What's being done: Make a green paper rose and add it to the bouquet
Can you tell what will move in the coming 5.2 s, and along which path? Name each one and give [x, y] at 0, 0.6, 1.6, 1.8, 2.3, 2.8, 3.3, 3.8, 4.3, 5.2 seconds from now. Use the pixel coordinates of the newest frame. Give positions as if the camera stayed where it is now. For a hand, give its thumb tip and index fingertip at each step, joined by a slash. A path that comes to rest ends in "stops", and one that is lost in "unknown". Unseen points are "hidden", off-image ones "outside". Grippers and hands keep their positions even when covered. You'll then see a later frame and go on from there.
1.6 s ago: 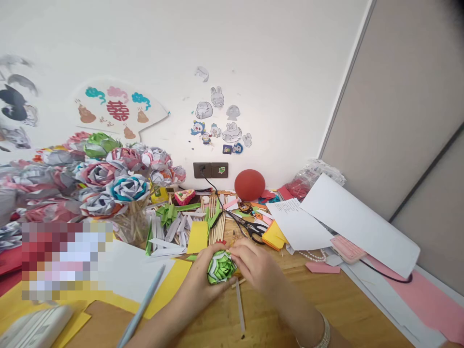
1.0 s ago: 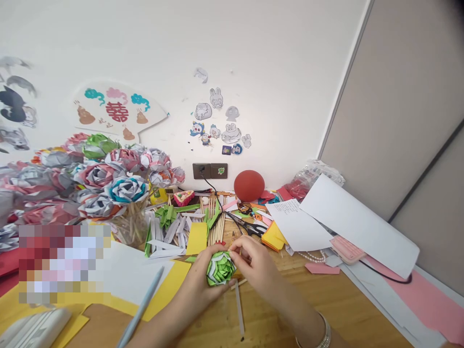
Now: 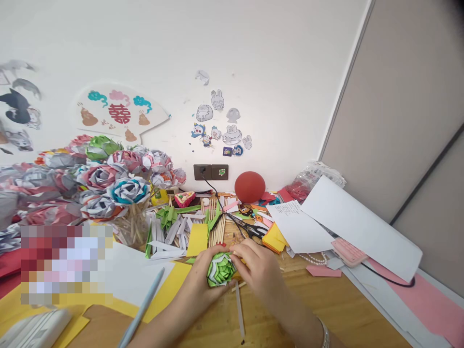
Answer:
green paper rose: [221, 270] [221, 270] [222, 270] [222, 270] [222, 270] [222, 269] [218, 262] [216, 260] [214, 263] [217, 267]
left hand: [230, 278]/[227, 253] [229, 279]/[228, 253] [230, 278]/[228, 252] [230, 279]/[228, 253] [230, 278]/[228, 252] [230, 278]/[227, 252] [229, 270]/[222, 247] stops

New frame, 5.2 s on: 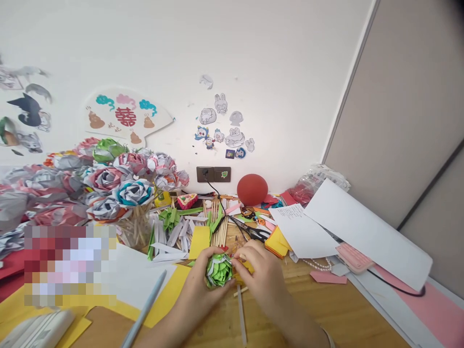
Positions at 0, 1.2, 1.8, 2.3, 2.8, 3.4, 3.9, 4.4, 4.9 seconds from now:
green paper rose: [219, 271] [220, 272] [221, 275] [220, 275] [221, 274] [219, 270] [220, 261] [216, 254] [230, 269]
thin wooden curling stick: [237, 258] [234, 259] [238, 261] [238, 258] [232, 260] [235, 259] [242, 254] [239, 260] [250, 254]
left hand: [229, 275]/[222, 254] [227, 275]/[222, 254] [230, 282]/[230, 260] [230, 283]/[229, 259] [232, 282]/[231, 259] [231, 278]/[226, 254] [230, 274]/[226, 245] [224, 253]/[224, 244] [228, 261]/[226, 245]
right hand: [237, 257]/[234, 263] [237, 259]/[230, 266] [235, 261]/[234, 263] [234, 260]/[234, 267] [236, 262]/[230, 267] [239, 259]/[228, 258] [242, 254]/[233, 254] [229, 269]/[232, 271] [242, 252]/[235, 254]

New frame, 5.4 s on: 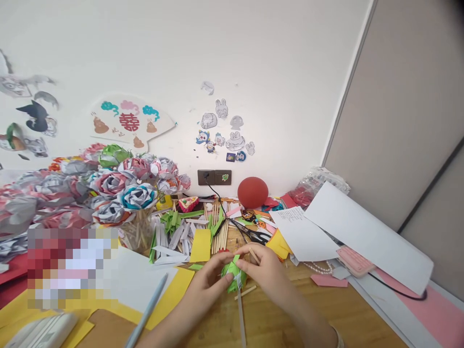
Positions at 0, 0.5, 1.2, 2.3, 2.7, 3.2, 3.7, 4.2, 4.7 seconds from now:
green paper rose: [234, 275] [234, 273] [232, 301] [226, 275] [224, 273] [225, 274] [222, 275] stops
thin wooden curling stick: [254, 255] [253, 256] [247, 264] [249, 252] [256, 254] [243, 262] [240, 268] [236, 262] [232, 264]
left hand: [234, 273]/[238, 258] [234, 274]/[237, 261] [234, 280]/[232, 283] [236, 287]/[232, 252] [233, 284]/[226, 252] [227, 285]/[232, 259] [225, 279]/[229, 256] [228, 274]/[228, 257] [227, 273]/[229, 256]
right hand: [238, 262]/[234, 259] [238, 262]/[237, 263] [234, 282]/[238, 280] [234, 257]/[236, 250] [237, 261]/[237, 259] [238, 264]/[226, 260] [238, 268]/[223, 262] [240, 259]/[231, 264] [235, 264]/[223, 266]

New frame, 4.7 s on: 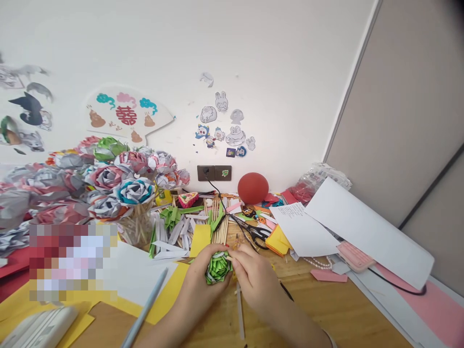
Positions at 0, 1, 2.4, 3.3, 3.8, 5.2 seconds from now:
thin wooden curling stick: [231, 259] [237, 253] [235, 253] [233, 252] [236, 261] [245, 255]
right hand: [234, 259]/[223, 260] [232, 254]/[234, 261] [237, 255]/[232, 259] [238, 254]/[228, 250] [233, 261]/[225, 266] [228, 262]/[225, 255]

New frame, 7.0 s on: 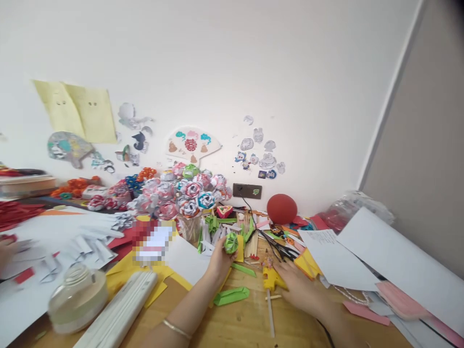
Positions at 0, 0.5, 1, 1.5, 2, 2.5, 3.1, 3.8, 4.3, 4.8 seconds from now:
green paper rose: [231, 244] [233, 244] [227, 244] [229, 245] [231, 246] [235, 248] [237, 247] [241, 250] stops
wooden stem stick: hidden hidden hidden hidden [239, 280] [229, 287] [234, 291] [236, 292] [238, 293] [240, 289]
yellow hot glue gun: [273, 278] [267, 277] [270, 275] [270, 275] [270, 275] [269, 276] [283, 269] [278, 289] [277, 284] [277, 277]
left hand: [228, 236]/[230, 238] [231, 235]/[234, 238] [222, 237]/[227, 237] [225, 237]/[231, 238] [227, 238]/[234, 238] [231, 239]/[236, 237] [231, 239]/[237, 236] [235, 243]/[242, 238] [239, 246]/[244, 243] [241, 245]/[243, 243]
right hand: [285, 284]/[270, 262] [283, 274]/[271, 264] [252, 246]/[249, 249] [253, 237]/[252, 241] [243, 303]/[240, 306] [285, 284]/[271, 262] [282, 270]/[280, 249] [273, 293]/[269, 276] [274, 286]/[272, 273] [275, 280]/[276, 273]

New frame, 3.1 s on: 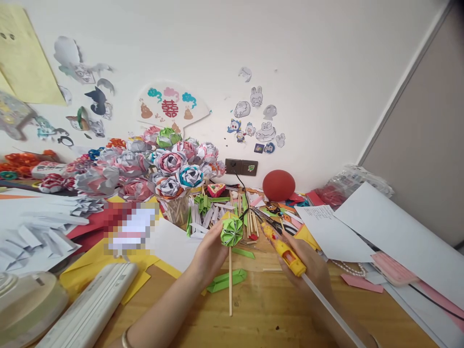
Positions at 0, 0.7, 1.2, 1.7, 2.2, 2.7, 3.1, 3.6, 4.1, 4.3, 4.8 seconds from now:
green paper rose: [232, 232] [237, 234] [240, 237] [239, 236] [240, 235] [240, 235] [234, 229] [236, 232] [238, 233] [240, 236] [242, 237]
wooden stem stick: [231, 282] [233, 282] [236, 285] [237, 279] [238, 283] [239, 280] [236, 271] [240, 275] [250, 275] [252, 280] [300, 248]
yellow hot glue gun: [286, 252] [283, 278] [283, 273] [281, 264] [282, 263] [281, 262] [274, 267] [269, 252] [283, 257] stops
left hand: [225, 223]/[232, 218] [230, 227]/[238, 221] [235, 231]/[240, 226] [236, 229]/[239, 226] [236, 229]/[242, 228] [237, 229]/[240, 226] [233, 225]/[234, 222] [232, 225]/[239, 222] [233, 229]/[238, 225] [232, 228]/[240, 225] [233, 230]/[242, 225]
right hand: [284, 253]/[282, 231] [277, 282]/[270, 261] [278, 275]/[274, 260] [278, 267]/[278, 258] [279, 268]/[279, 260] [278, 267]/[279, 259] [276, 263]/[274, 257] [276, 252]/[273, 241] [260, 273]/[244, 265] [255, 288]/[241, 278] [280, 254]/[266, 250]

